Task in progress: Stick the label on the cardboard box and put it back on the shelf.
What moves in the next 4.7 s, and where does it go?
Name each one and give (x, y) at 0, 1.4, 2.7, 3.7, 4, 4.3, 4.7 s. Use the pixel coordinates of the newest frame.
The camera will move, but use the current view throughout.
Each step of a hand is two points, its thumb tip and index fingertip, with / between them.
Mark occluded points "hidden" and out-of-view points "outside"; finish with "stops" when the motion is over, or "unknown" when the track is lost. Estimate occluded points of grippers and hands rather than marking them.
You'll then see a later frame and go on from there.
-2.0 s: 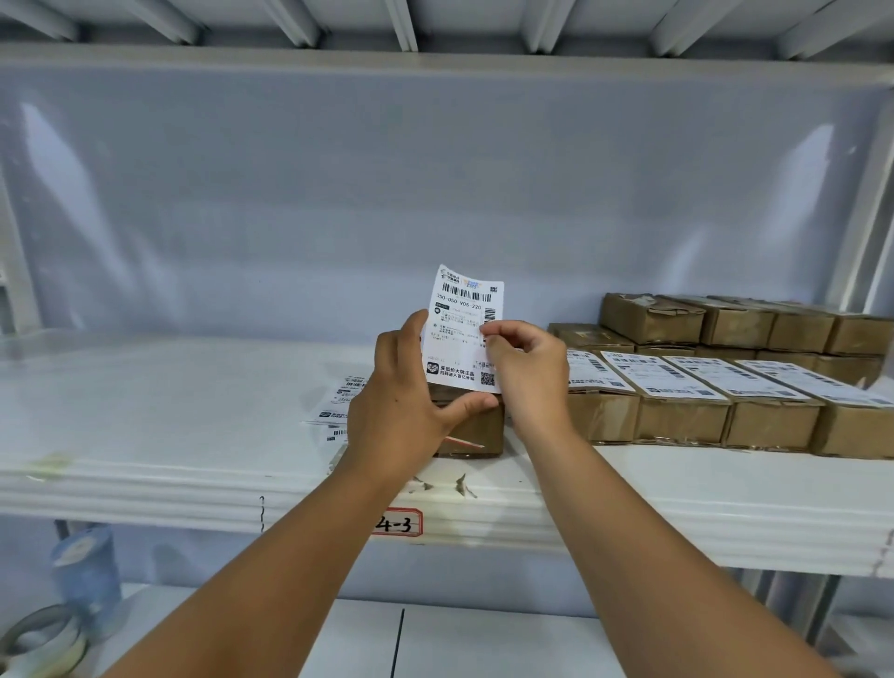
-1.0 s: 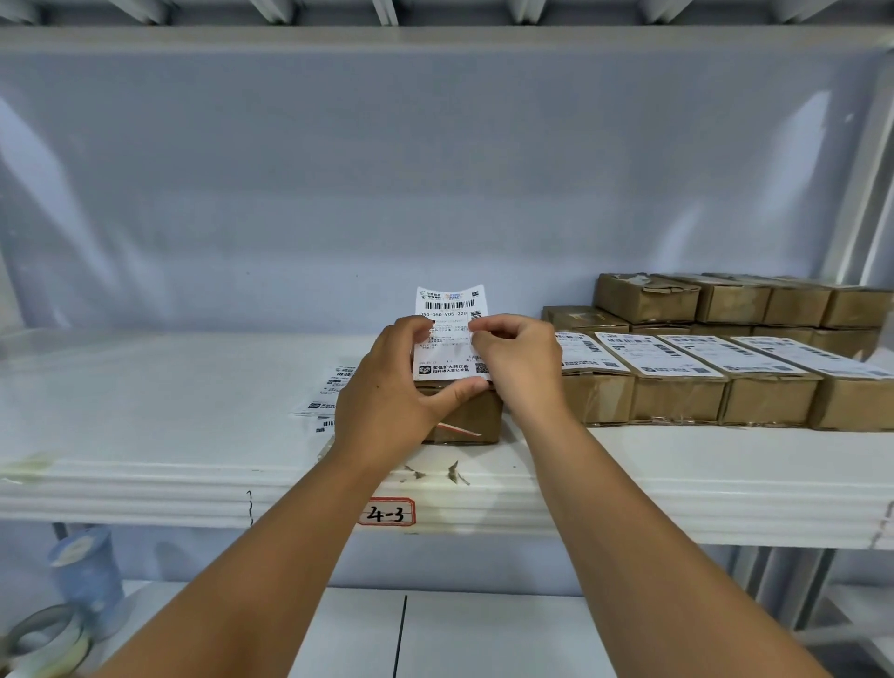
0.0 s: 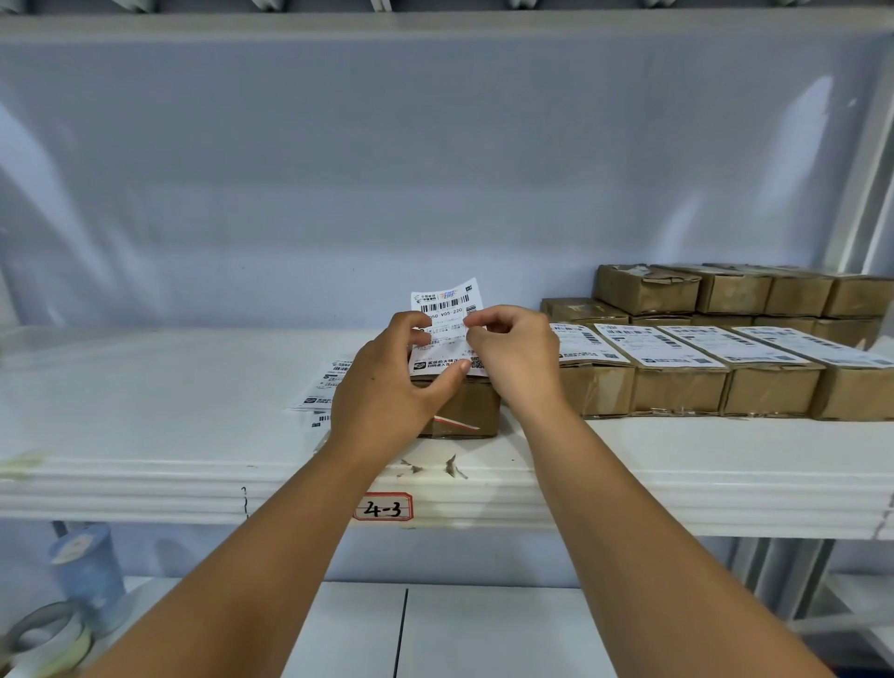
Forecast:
white shipping label: (447, 328) (441, 327) (445, 348) (455, 345) (456, 352) stops
left hand: (465, 359)/(433, 319) (443, 354)/(441, 361) (432, 353)/(418, 318) (446, 349)/(448, 355) (431, 353)/(444, 351) (430, 359)/(450, 354) (431, 359)/(450, 355)
right hand: (475, 328)/(461, 317) (466, 330)/(453, 322) (465, 326)/(442, 321) (464, 353)/(464, 352) (475, 349)/(466, 356) (479, 363)/(466, 353) (475, 348)/(462, 332)

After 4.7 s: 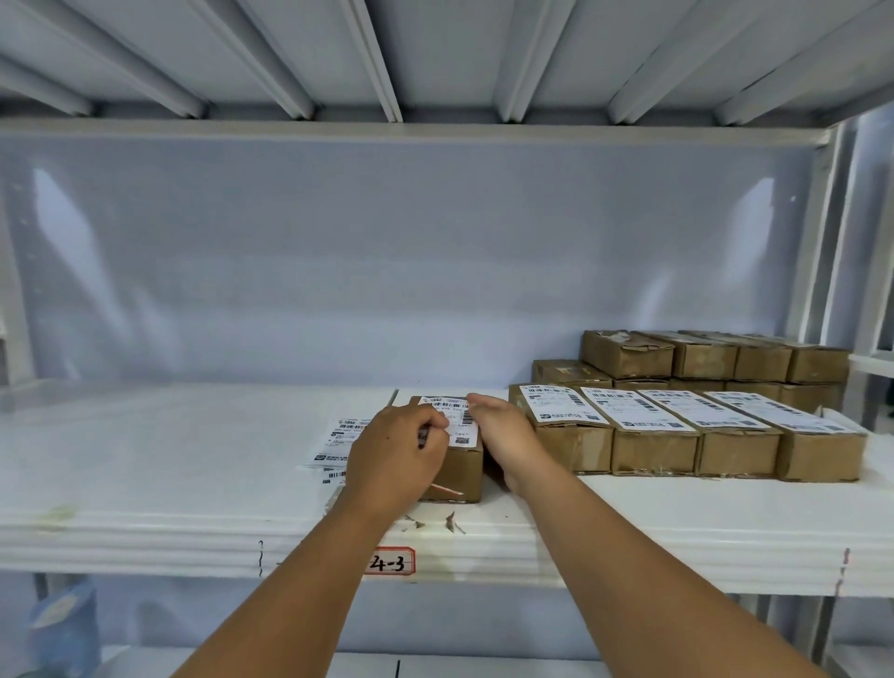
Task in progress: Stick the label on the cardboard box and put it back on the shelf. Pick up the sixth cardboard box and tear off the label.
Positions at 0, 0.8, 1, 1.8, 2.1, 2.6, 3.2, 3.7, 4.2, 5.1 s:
white shipping label: (450, 418) (450, 417) (451, 412) (471, 410) (492, 406) stops
small cardboard box with orange streak: (451, 461) (451, 460) (453, 455) (476, 446) (499, 440) (507, 439) (493, 445) stops
small cardboard box with yellow mark: (570, 373) (570, 373) (570, 373) (570, 373) (570, 373) (570, 373) (570, 373) (570, 373) (550, 373) (418, 342)
left hand: (432, 422)/(449, 418) (430, 418)/(444, 418) (446, 410)/(445, 431) (479, 441)/(450, 405) (484, 460)/(473, 410) (484, 455)/(471, 393) (469, 400)/(460, 376) (413, 405)/(430, 378) (418, 412)/(426, 399) (402, 431)/(362, 412)
right hand: (471, 410)/(460, 395) (480, 406)/(482, 437) (484, 413)/(469, 441) (553, 426)/(561, 409) (572, 435)/(565, 405) (583, 436)/(570, 409) (581, 400)/(572, 387) (552, 372)/(562, 379) (561, 382)/(573, 386) (428, 342)/(438, 321)

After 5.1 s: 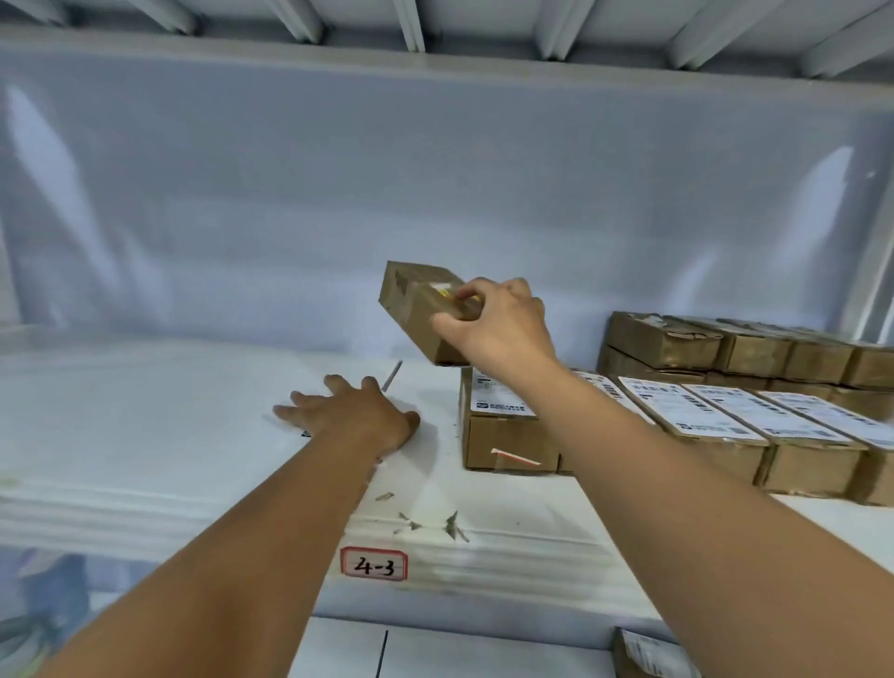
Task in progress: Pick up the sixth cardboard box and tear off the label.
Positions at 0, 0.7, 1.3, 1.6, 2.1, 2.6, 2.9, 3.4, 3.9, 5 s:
small cardboard box with yellow mark: (427, 310) (349, 375) (374, 407) (393, 402) (393, 465) stops
white shipping label: hidden hidden hidden (312, 424) (357, 373) (457, 374) (488, 380) (529, 389) (501, 361) (381, 356)
left hand: (403, 410)/(360, 384) (302, 423)/(290, 423) (278, 420)/(290, 409) (260, 433)/(283, 414) (299, 392)/(329, 379) (359, 389)/(350, 359) (372, 367)/(400, 373) (438, 401)/(458, 423) (457, 383)/(478, 395) (459, 374)/(484, 390)
right hand: (439, 312)/(452, 288) (338, 403)/(368, 360) (326, 415)/(383, 396) (351, 413)/(390, 396) (388, 356)/(368, 381) (480, 369)/(481, 359) (512, 369)/(509, 361) (538, 367)/(533, 358) (521, 367)/(542, 331) (478, 385)/(456, 370)

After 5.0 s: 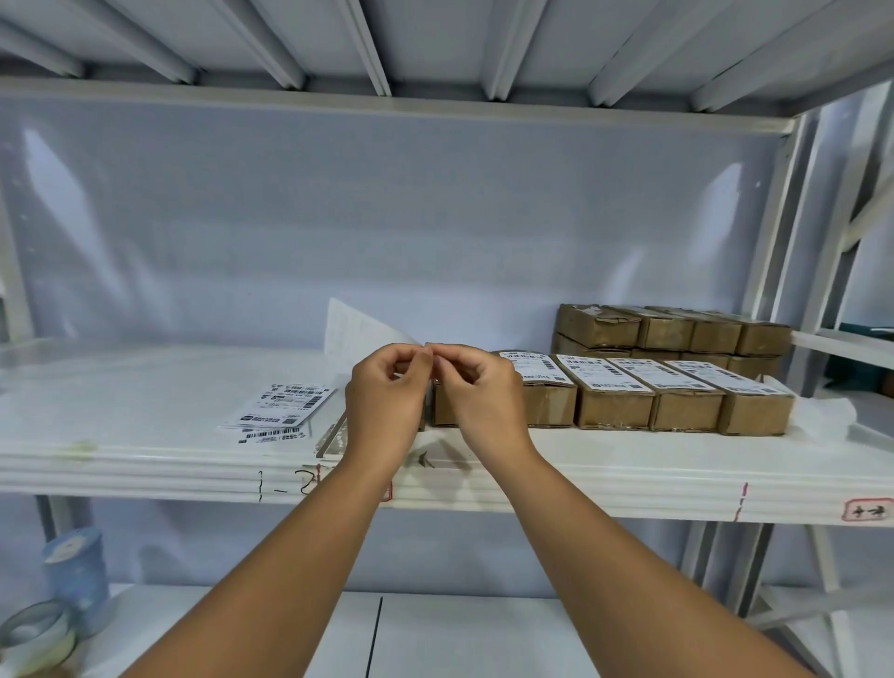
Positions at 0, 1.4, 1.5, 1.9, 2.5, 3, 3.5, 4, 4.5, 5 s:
white shipping label: (366, 335) (479, 341) (494, 328) (519, 289) (421, 310) (409, 302) (533, 315) (674, 331) (687, 351) (685, 349)
translucent label backing paper: hidden (373, 346) (364, 340) (435, 359) (452, 353) (473, 357) (598, 348) (780, 338) (769, 379) (753, 374)
left hand: (421, 349)/(438, 358) (314, 369)/(327, 356) (295, 368)/(311, 354) (396, 335)/(396, 348) (435, 332)/(455, 345) (425, 343)/(427, 344) (529, 360)/(539, 358) (667, 375)/(681, 368) (678, 388)/(694, 386) (676, 387)/(694, 383)
right hand: (435, 356)/(419, 346) (543, 339)/(528, 334) (565, 334)/(551, 327) (549, 295)/(537, 289) (443, 347)/(437, 325) (473, 358)/(476, 339) (628, 358)/(626, 367) (843, 358)/(831, 344) (800, 394)/(787, 389) (781, 406)/(781, 374)

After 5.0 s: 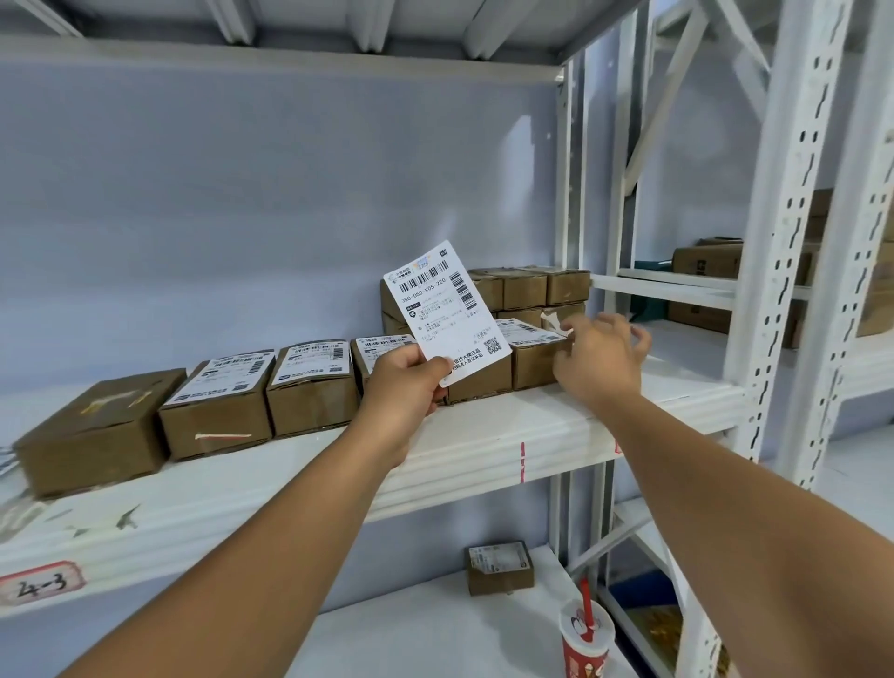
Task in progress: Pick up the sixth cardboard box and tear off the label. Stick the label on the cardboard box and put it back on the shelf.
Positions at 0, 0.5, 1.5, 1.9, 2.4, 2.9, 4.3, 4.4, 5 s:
small cardboard box with yellow mark: (98, 429) (98, 429) (130, 428) (152, 426) stops
white shipping label: (446, 313) (391, 312) (112, 320) (109, 334) (118, 357) (115, 376) (132, 379) (130, 380) (134, 370)
left hand: (446, 356)/(458, 349) (382, 334)/(400, 338) (124, 436)/(79, 377) (121, 432)/(110, 396) (107, 425)/(52, 372) (95, 429)/(81, 389) (100, 431)/(104, 396) stops
right hand: (566, 351)/(565, 320) (439, 263)/(440, 266) (166, 334)/(142, 322) (161, 344)/(136, 335) (164, 352)/(165, 352) (171, 375)/(162, 370) (168, 373)/(169, 372) (168, 373)/(170, 372) (133, 385)/(173, 374)

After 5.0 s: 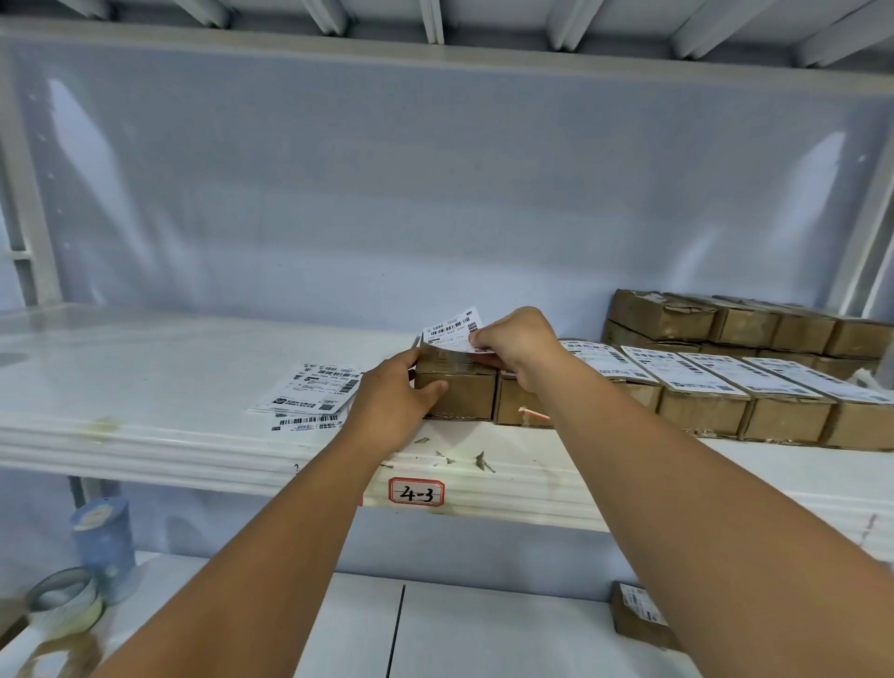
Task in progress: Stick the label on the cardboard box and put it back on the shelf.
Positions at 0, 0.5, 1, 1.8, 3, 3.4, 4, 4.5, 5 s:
white shipping label: (454, 333) (452, 340) (452, 342) (451, 344) (450, 337) (446, 333) (453, 353) (455, 349) (474, 366)
left hand: (441, 377)/(438, 353) (438, 363)/(435, 362) (437, 362)/(434, 347) (438, 365)/(435, 346) (461, 382)/(437, 371) (459, 380)/(437, 368) (466, 384)/(455, 349) (467, 390)/(469, 356) (483, 349)/(489, 360)
right hand: (460, 346)/(473, 342) (471, 344)/(478, 340) (474, 341)/(479, 342) (475, 343)/(481, 339) (484, 325)/(481, 321) (485, 312)/(479, 294) (523, 327)/(502, 332) (506, 374)/(494, 378) (496, 379)/(491, 376)

